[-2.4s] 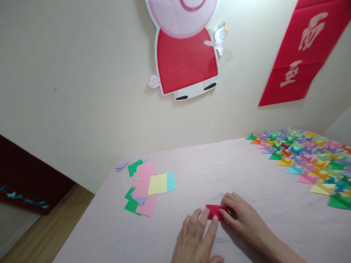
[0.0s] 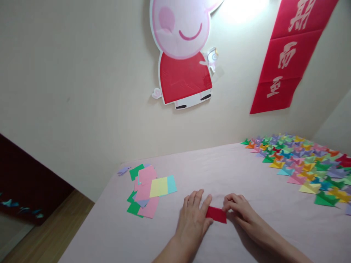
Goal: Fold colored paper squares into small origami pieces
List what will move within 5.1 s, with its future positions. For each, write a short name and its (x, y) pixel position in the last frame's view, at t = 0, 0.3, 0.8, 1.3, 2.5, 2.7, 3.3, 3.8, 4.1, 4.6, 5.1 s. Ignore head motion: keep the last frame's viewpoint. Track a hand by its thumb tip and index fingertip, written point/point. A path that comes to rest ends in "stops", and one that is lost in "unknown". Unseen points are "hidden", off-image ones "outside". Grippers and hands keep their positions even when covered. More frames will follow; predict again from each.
red origami paper: (217, 214) (218, 212) (211, 211) (210, 206) (211, 207) (212, 206) (210, 210) (209, 195) (198, 183) (197, 183) (198, 188)
left hand: (209, 218)/(210, 199) (214, 214)/(218, 209) (208, 226)/(211, 221) (227, 253)/(212, 215) (228, 252)/(213, 217) (227, 252)/(213, 217) (205, 234)/(199, 209) (212, 205)/(207, 198) (197, 183)/(196, 183) (197, 183)/(192, 176) (201, 190)/(195, 178)
right hand: (227, 212)/(223, 217) (224, 222)/(218, 226) (218, 211)/(217, 216) (211, 204)/(216, 209) (212, 208)/(210, 203) (214, 209)/(209, 202) (219, 212)/(210, 204) (211, 196)/(215, 200) (204, 184)/(207, 186) (204, 184)/(200, 183) (205, 184)/(201, 184)

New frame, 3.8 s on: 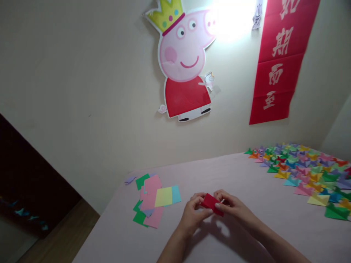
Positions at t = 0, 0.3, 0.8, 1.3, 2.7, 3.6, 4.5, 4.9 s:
red origami paper: (212, 204) (202, 192) (201, 192) (203, 197) (204, 198) (202, 199) (206, 192) (207, 193)
left hand: (216, 213)/(211, 207) (200, 191)/(200, 192) (201, 192)/(196, 185) (205, 199)/(199, 187) (203, 197)/(204, 197) (201, 195)/(201, 198) (202, 196)/(205, 200) (202, 196)/(205, 199)
right hand: (215, 204)/(219, 209) (208, 192)/(210, 195) (208, 193)/(204, 192) (209, 193)/(206, 193) (208, 195)/(207, 198) (206, 194)/(208, 199) (209, 196)/(205, 191) (208, 196)/(206, 192)

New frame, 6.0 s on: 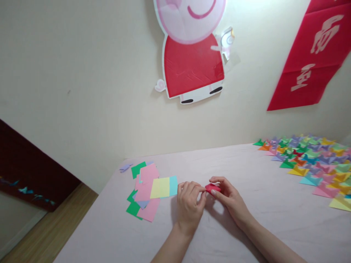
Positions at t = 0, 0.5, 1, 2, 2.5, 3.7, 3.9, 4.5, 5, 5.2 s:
red origami paper: (212, 188) (207, 187) (208, 190) (205, 190) (209, 200) stops
left hand: (203, 191)/(206, 193) (202, 192)/(205, 194) (203, 192)/(206, 192) (207, 192)/(209, 195) (204, 197)/(206, 208) (203, 220)/(213, 211) (205, 220)/(212, 211) (208, 220)/(215, 209) stops
right hand: (211, 190)/(212, 184) (210, 192)/(209, 192) (208, 192)/(208, 191) (208, 190)/(210, 193) (209, 190)/(211, 197) (213, 200)/(215, 205) (213, 199)/(215, 204) (214, 200)/(215, 204) (217, 202)/(213, 199) (217, 203)/(212, 198)

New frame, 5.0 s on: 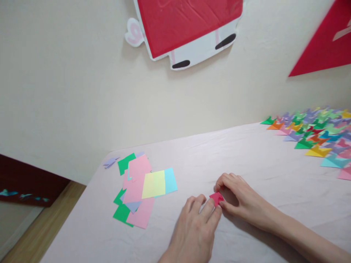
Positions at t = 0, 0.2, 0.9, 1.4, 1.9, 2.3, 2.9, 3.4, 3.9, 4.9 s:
red origami paper: (217, 199) (216, 198) (218, 202) (220, 212) (218, 210) (217, 209) (218, 208) (218, 208) (215, 210) (218, 215)
left hand: (214, 222)/(222, 206) (213, 223)/(222, 207) (231, 237)/(224, 207) (221, 222)/(223, 218) (215, 214)/(218, 220) (211, 209)/(214, 214) (210, 206)/(211, 209) (210, 207)/(212, 209) (210, 209)/(215, 207) (216, 212)/(218, 208)
right hand: (224, 199)/(219, 196) (224, 199)/(218, 194) (232, 193)/(225, 194) (230, 214)/(224, 218) (229, 214)/(225, 222) (223, 209)/(223, 215) (224, 208)/(224, 215) (237, 225)/(221, 220) (237, 226)/(221, 218) (244, 231)/(225, 229)

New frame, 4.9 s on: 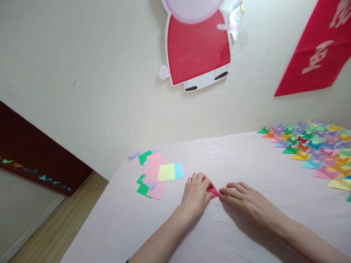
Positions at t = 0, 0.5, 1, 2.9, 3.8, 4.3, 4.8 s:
red origami paper: (213, 192) (212, 192) (216, 180) (215, 182) stops
left hand: (212, 191)/(213, 189) (212, 193)/(214, 189) (207, 184)/(212, 177) unknown
right hand: (229, 201)/(217, 200) (230, 196)/(222, 195) (221, 179)/(220, 185) (218, 184)/(220, 187) (218, 180)/(219, 184) stops

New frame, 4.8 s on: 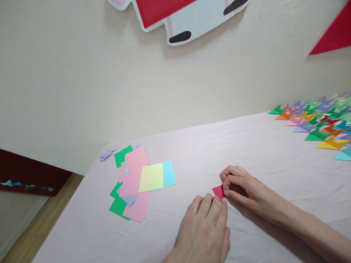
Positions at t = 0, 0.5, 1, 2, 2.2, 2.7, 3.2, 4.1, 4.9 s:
red origami paper: (219, 191) (218, 191) (221, 190) (226, 199) (223, 202) (223, 198) (220, 197) stops
left hand: (232, 227)/(226, 201) (232, 226)/(226, 198) (230, 226)/(228, 199) (233, 222)/(230, 202) (225, 214)/(227, 204) (224, 205)/(226, 209) (216, 195)/(217, 200) (214, 196)/(217, 196) (212, 199)/(218, 198)
right hand: (224, 188)/(229, 197) (221, 187)/(228, 197) (223, 189)/(222, 189) (235, 192)/(233, 197) (232, 197)/(230, 203) (233, 196)/(226, 202) (225, 195)/(227, 201) (230, 196)/(226, 198) (223, 195)/(222, 197)

